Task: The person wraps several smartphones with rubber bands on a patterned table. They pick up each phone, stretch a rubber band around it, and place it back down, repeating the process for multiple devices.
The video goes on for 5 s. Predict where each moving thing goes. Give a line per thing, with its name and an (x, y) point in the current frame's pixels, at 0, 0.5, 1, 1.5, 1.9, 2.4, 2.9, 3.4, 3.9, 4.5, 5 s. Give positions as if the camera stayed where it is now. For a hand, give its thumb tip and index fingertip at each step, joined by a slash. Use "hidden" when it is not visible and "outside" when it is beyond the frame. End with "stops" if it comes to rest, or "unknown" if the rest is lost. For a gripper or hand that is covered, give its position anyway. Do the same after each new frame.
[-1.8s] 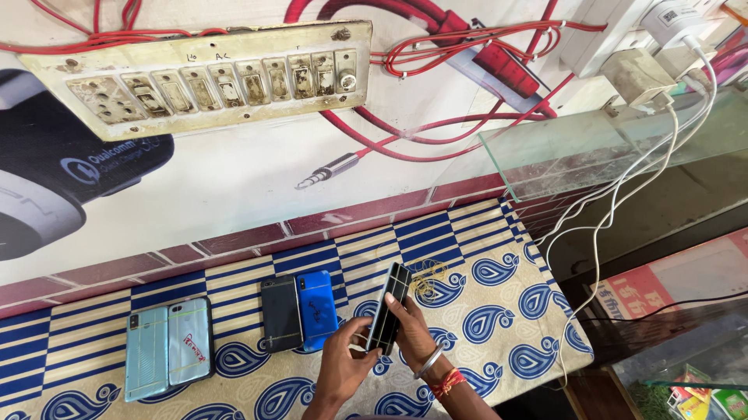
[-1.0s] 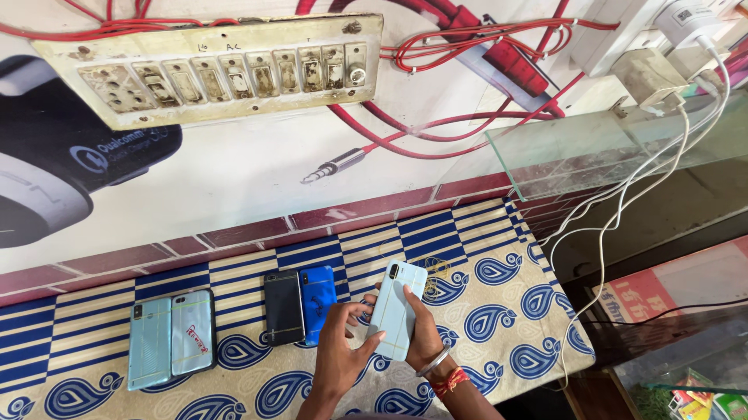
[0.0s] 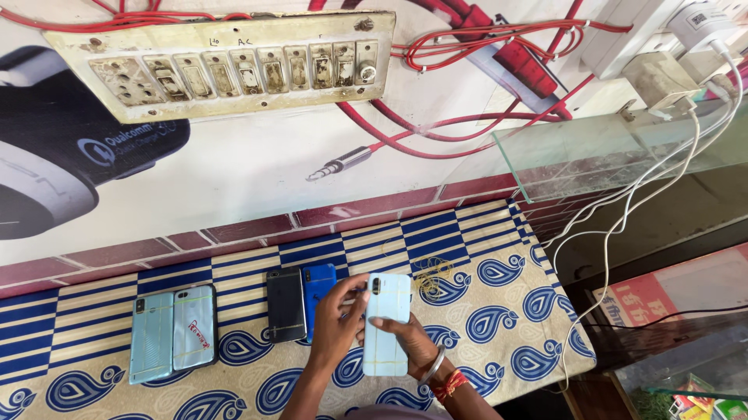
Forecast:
pale blue smartphone: (387, 324) (383, 327) (381, 331) (379, 330) (378, 332) (376, 331) (389, 313) (393, 310) (390, 310) stops
left hand: (369, 296)/(369, 279) (371, 279)/(373, 278) (373, 283)/(375, 279) (367, 279)/(368, 281) (370, 282)/(369, 281) (366, 278)/(367, 281) (364, 323)/(360, 320) (375, 352)/(370, 335) (377, 353)/(370, 344) (377, 353)/(369, 343) (367, 347)/(363, 339)
right hand: (374, 322)/(371, 304) (368, 326)/(364, 310) (362, 330)/(361, 316) (360, 328)/(355, 312) (358, 330)/(354, 315) (358, 329)/(353, 313) (381, 303)/(375, 295) (385, 300)/(376, 294) (380, 301)/(375, 295) stops

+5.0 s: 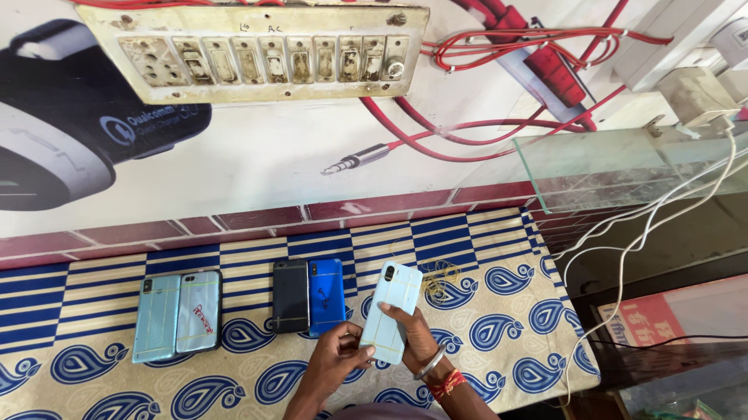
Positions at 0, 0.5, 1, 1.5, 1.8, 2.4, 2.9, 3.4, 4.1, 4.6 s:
pale blue smartphone: (392, 312) (368, 312) (350, 313) (309, 308) (296, 305) (264, 294) (243, 295) (235, 299) stops
left hand: (372, 347)/(368, 339) (354, 334)/(353, 333) (342, 335)/(338, 330) (305, 332)/(300, 330) (291, 332)/(285, 320) (265, 321)/(255, 305) (241, 312)/(238, 302) (224, 311)/(228, 301) (225, 322)/(236, 318) (233, 314)/(240, 319)
right hand: (383, 305)/(381, 299) (364, 318)/(368, 300) (347, 319)/(351, 302) (320, 335)/(317, 310) (309, 334)/(311, 304) (281, 319)/(285, 289) (263, 318)/(269, 289) (254, 320)/(263, 289) (242, 340)/(250, 301) (251, 330)/(253, 314)

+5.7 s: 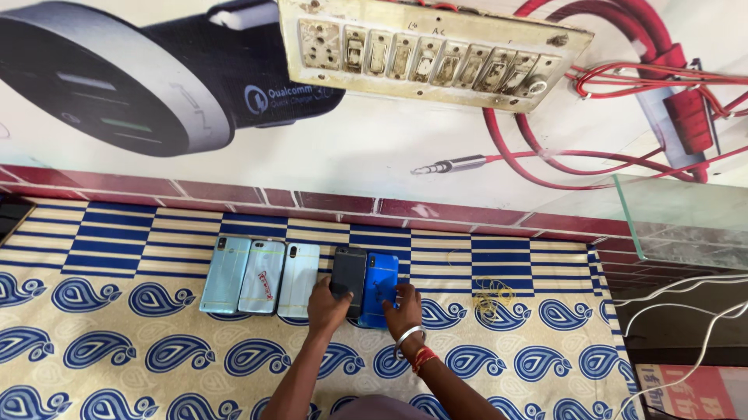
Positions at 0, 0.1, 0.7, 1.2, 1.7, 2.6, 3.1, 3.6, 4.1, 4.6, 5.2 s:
royal blue smartphone: (379, 288) (380, 289) (400, 290) (418, 291) (419, 287) (422, 289) (433, 292) (430, 292) (427, 291) (424, 297) (437, 311)
dark grey smartphone: (348, 280) (348, 281) (371, 285) (394, 286) (394, 284) (393, 285) (394, 281) (388, 280) (384, 278) stops
left hand: (358, 283)/(342, 268) (359, 285)/(341, 270) (377, 295)/(361, 274) (392, 296)/(379, 270) (394, 292)/(383, 278) (387, 293)/(369, 261) (402, 303)/(408, 268) (396, 311)/(405, 281) (404, 306)/(400, 278) (422, 293)/(408, 277) (425, 290)/(427, 295)
right hand: (381, 294)/(396, 274) (381, 296)/(399, 278) (399, 290)/(410, 281) (416, 292)/(428, 281) (404, 295)/(413, 278) (422, 285)/(426, 284) (441, 289)/(443, 285) (438, 287)/(435, 281) (436, 282)/(430, 280) (430, 290)/(419, 287) (451, 290)/(437, 291)

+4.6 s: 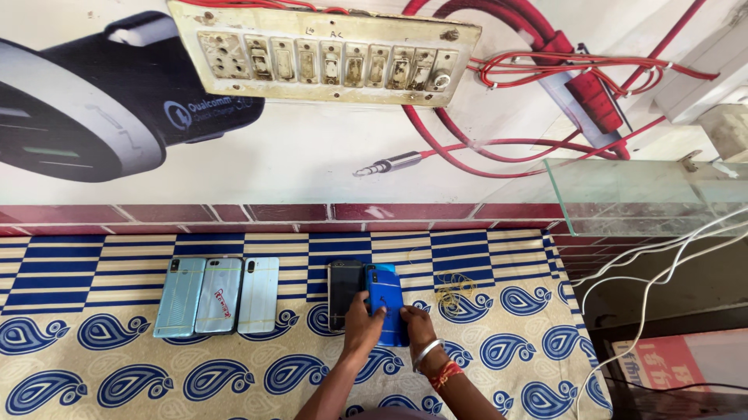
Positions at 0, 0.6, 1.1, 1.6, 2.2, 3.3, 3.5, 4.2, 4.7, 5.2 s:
royal blue smartphone: (387, 306) (399, 319) (402, 323) (397, 323) (393, 325) (398, 320) (398, 317) (409, 318) stops
left hand: (387, 302)/(373, 288) (390, 299)/(393, 304) (393, 305)/(396, 310) (391, 305)/(394, 307) (393, 305)/(386, 298) (396, 301)/(412, 312) (390, 297)/(413, 305) (394, 299)/(410, 305) (403, 291)/(414, 296) (417, 307)/(418, 303)
right hand: (397, 298)/(386, 296) (417, 296)/(405, 298) (424, 293)/(412, 301) (421, 298)/(407, 297) (416, 298)/(405, 299) (437, 293)/(433, 279) (447, 286)/(441, 271) (446, 289)/(446, 279) (445, 288)/(443, 286) (426, 312)/(425, 306)

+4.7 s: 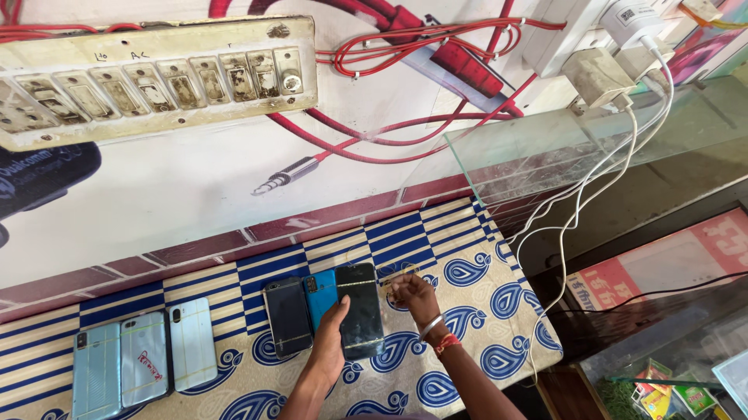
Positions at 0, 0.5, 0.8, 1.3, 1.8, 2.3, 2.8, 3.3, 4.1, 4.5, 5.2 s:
royal blue smartphone: (359, 310) (363, 314) (363, 314) (348, 308) (352, 306) (351, 307) (342, 311) (338, 314) (345, 324) (351, 329) (346, 322)
yellow rubber band: (395, 278) (391, 288) (388, 290) (382, 306) (384, 306) (380, 297) (376, 309) (373, 311) (372, 306) (362, 301) (354, 299)
left hand: (346, 295)/(361, 295) (363, 306)/(366, 301) (363, 310)/(366, 302) (341, 302)/(345, 293) (345, 301)/(350, 293) (345, 300)/(351, 292) (337, 307)/(342, 298) (336, 309)/(342, 302) (351, 319)/(353, 312) (359, 327)/(358, 318) (353, 308)/(356, 315)
right hand: (390, 279)/(387, 278) (377, 307)/(375, 301) (385, 302)/(379, 301) (384, 307)/(383, 312) (403, 294)/(399, 307) (384, 296)/(373, 283) (383, 305)/(366, 295) (372, 320)/(361, 302) (371, 321)/(365, 298) (372, 313)/(368, 285) (361, 316)/(358, 286)

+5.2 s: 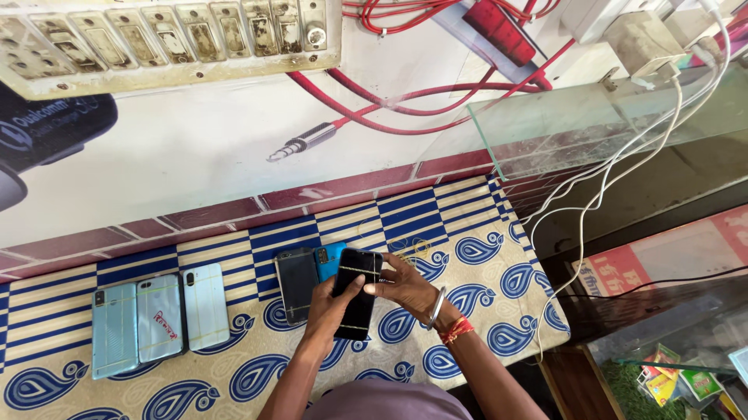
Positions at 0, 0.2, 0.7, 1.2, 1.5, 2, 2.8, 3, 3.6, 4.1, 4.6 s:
royal blue smartphone: (354, 294) (354, 290) (354, 278) (348, 267) (346, 264) (355, 276) (349, 273) (349, 274) (349, 275) (354, 276) (355, 277)
left hand: (361, 281)/(364, 288) (360, 276)/(363, 284) (359, 265)/(362, 270) (353, 252)/(354, 259) (350, 249)/(351, 253) (356, 261)/(360, 266) (353, 259)/(356, 265) (353, 258)/(356, 264) (352, 262)/(355, 267) (356, 261)/(361, 265) (357, 263)/(363, 269)
right hand: (370, 289)/(366, 260) (368, 294)/(366, 260) (367, 304)/(362, 280) (361, 317)/(358, 290) (358, 319)/(352, 295) (362, 308)/(356, 290) (358, 311)/(352, 291) (356, 314)/(349, 295) (359, 307)/(354, 290) (360, 291)/(361, 283) (366, 280)/(367, 276)

